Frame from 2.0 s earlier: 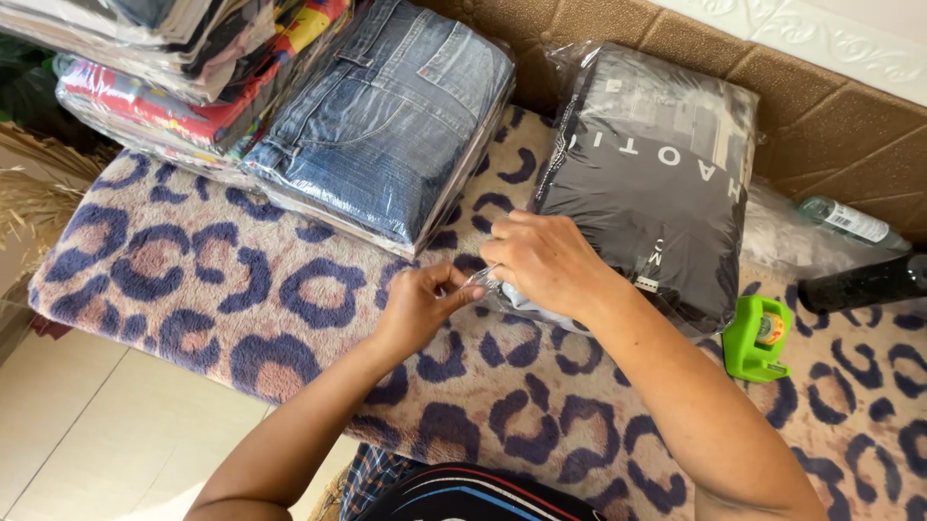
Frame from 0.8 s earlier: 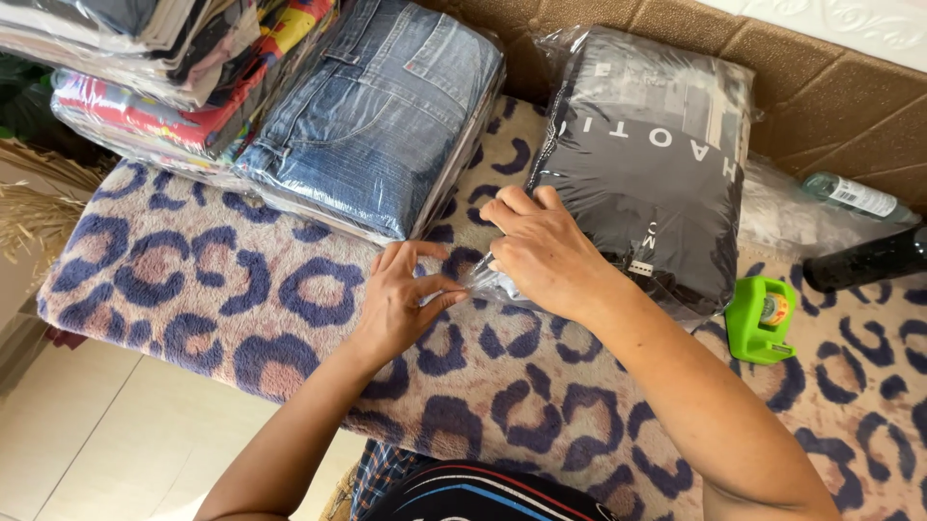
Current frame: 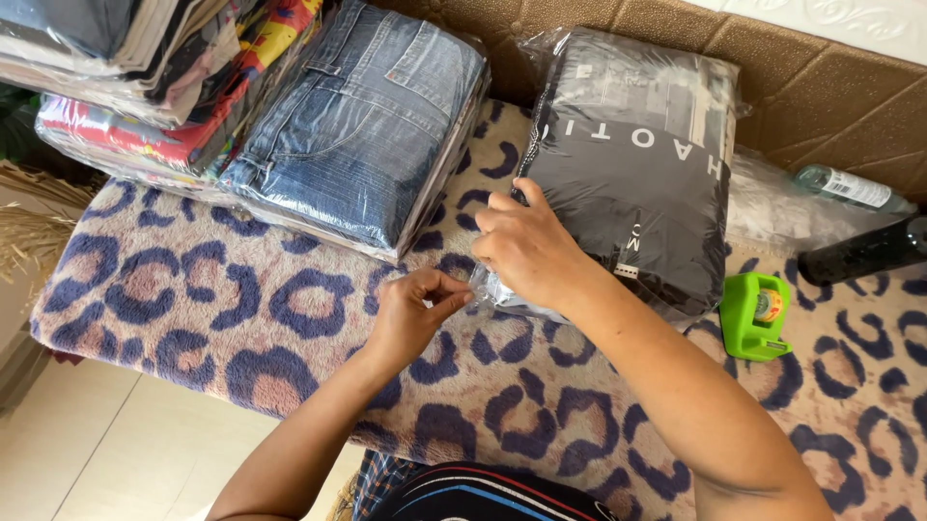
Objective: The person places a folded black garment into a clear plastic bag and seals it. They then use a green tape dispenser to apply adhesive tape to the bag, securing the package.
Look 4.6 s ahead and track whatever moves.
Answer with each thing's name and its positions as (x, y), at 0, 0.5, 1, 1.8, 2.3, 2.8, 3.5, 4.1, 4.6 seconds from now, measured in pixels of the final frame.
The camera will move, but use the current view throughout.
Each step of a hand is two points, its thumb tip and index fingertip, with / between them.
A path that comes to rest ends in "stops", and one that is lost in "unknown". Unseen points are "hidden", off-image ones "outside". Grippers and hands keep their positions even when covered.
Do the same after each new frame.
left hand: (474, 296)/(469, 290) (500, 289)/(512, 297) (513, 282)/(491, 288) (546, 294)/(546, 261) (531, 301)/(548, 308) (547, 335)/(546, 305) (469, 313)/(448, 312) (473, 312)/(456, 269) (511, 328)/(507, 325)
right hand: (485, 261)/(495, 268) (470, 321)/(467, 332) (503, 341)/(509, 334) (531, 314)/(541, 315) (533, 320)/(538, 322) (535, 334)/(537, 335) (530, 302)/(517, 291) (519, 278)/(522, 286) (522, 270)/(507, 266)

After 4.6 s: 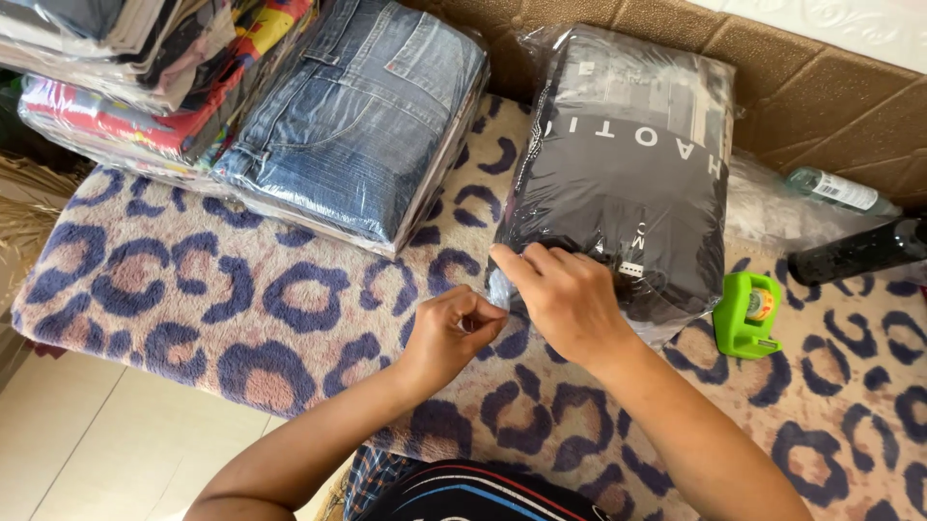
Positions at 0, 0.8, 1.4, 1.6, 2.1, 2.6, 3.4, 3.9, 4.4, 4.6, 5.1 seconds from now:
left hand: (508, 324)/(504, 320) (515, 299)/(523, 306) (541, 295)/(523, 276) (529, 304)/(538, 261) (530, 316)/(518, 304) (536, 317)/(546, 305) (536, 306)/(531, 306) (524, 296)/(552, 304) (525, 300)/(551, 306) (528, 299)/(554, 304) (529, 301)/(558, 306)
right hand: (521, 265)/(505, 261) (490, 338)/(504, 338) (504, 328)/(530, 332) (528, 321)/(532, 328) (536, 315)/(536, 327) (541, 315)/(535, 320) (778, 322)/(779, 321) (766, 336)/(764, 334) (787, 356)/(798, 364) (774, 377)/(781, 383) (756, 375)/(762, 380)

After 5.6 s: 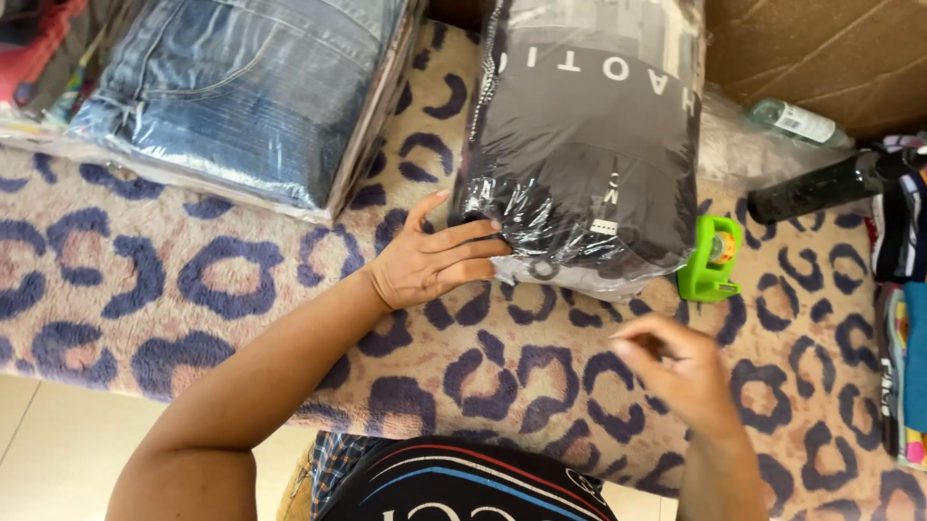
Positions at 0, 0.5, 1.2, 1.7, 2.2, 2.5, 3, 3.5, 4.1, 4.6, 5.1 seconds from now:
clear plastic bag of folded clothes with black printed shirt: (587, 122) (573, 119) (575, 121) (583, 113) (592, 118) (593, 139) (595, 225) (555, 220) (565, 225) stops
green tape dispenser: (711, 259) (711, 259) (711, 259) (711, 259) (711, 259) (711, 259) (711, 259) (711, 259) (711, 259) (711, 259) (746, 249)
left hand: (479, 277)/(502, 266) (479, 272)/(500, 265) (484, 271)/(500, 264) (498, 294)/(503, 274) (460, 223)/(407, 121) (471, 140)/(466, 115) (489, 141)/(444, 69) (598, 57)/outside (453, 174)/(456, 162) (448, 202)/(452, 205) (467, 115)/(460, 137)
right hand: (618, 350)/(615, 344) (499, 297)/(512, 296) (507, 274)/(537, 291) (519, 278)/(554, 294) (611, 289)/(622, 303) (705, 236)/(695, 180) (779, 246)/(801, 175) (603, 54)/(633, 18) (695, 201)/(656, 202) (659, 258)/(664, 235) (708, 255)/(779, 217)

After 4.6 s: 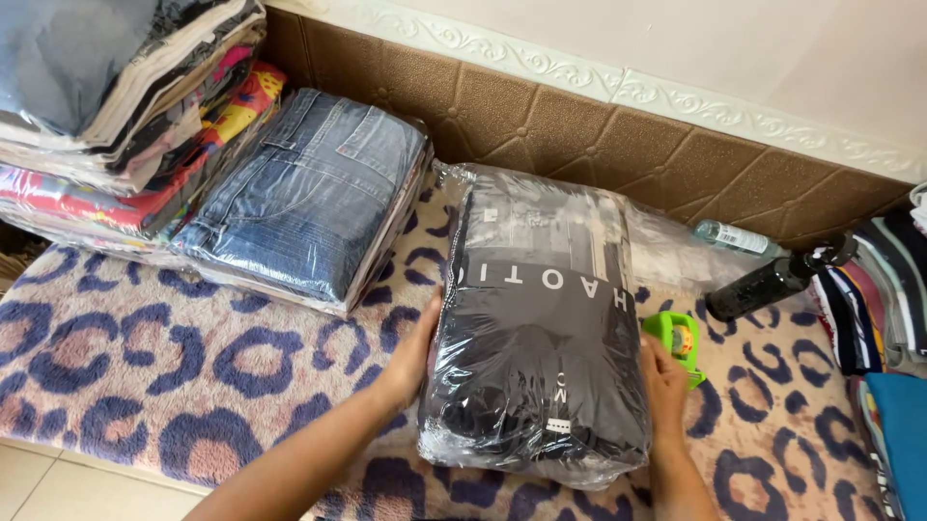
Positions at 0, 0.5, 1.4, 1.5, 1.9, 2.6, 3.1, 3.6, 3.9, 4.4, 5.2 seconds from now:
clear plastic bag of folded clothes with black printed shirt: (537, 321) (537, 316) (555, 312) (560, 310) (587, 333) (568, 297) (564, 298) (552, 297) (550, 303) (567, 294) (554, 240)
green tape dispenser: (676, 346) (708, 338) (734, 369) stops
left hand: (438, 292)/(445, 298) (455, 230)/(453, 247) (545, 176)/(502, 172) (522, 189)/(470, 187) (548, 317)/(509, 282) (546, 296)/(485, 243) (601, 457)/(644, 372) (578, 472)/(624, 423) (580, 473)/(622, 412) (516, 434)/(467, 322) (425, 358)/(428, 348)
right hand: (634, 348)/(635, 327) (678, 345)/(730, 309) (624, 415)/(605, 365) (675, 385)/(655, 339) (731, 310)/(748, 276) (658, 251)/(665, 248) (711, 149)/(726, 90) (488, 187)/(493, 127) (510, 239)/(506, 185) (672, 350)/(653, 360) (624, 396)/(635, 363)

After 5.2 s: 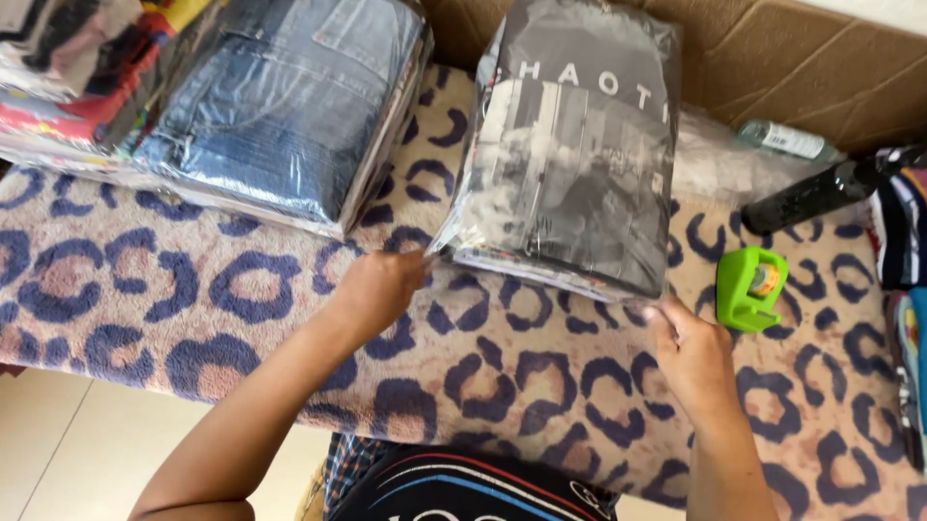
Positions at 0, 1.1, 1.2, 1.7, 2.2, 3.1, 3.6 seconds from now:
left hand: (426, 280)/(429, 269) (666, 302)/(678, 303) (683, 295)/(733, 291) (625, 281)/(699, 264) (579, 253)/(661, 260) (581, 261)/(660, 263) (593, 291)/(595, 289)
right hand: (637, 315)/(652, 282) (587, 314)/(597, 340) (583, 311)/(594, 336) (566, 340)/(569, 332) (783, 311)/(784, 312) (771, 332)/(778, 326) (751, 335)/(753, 346)

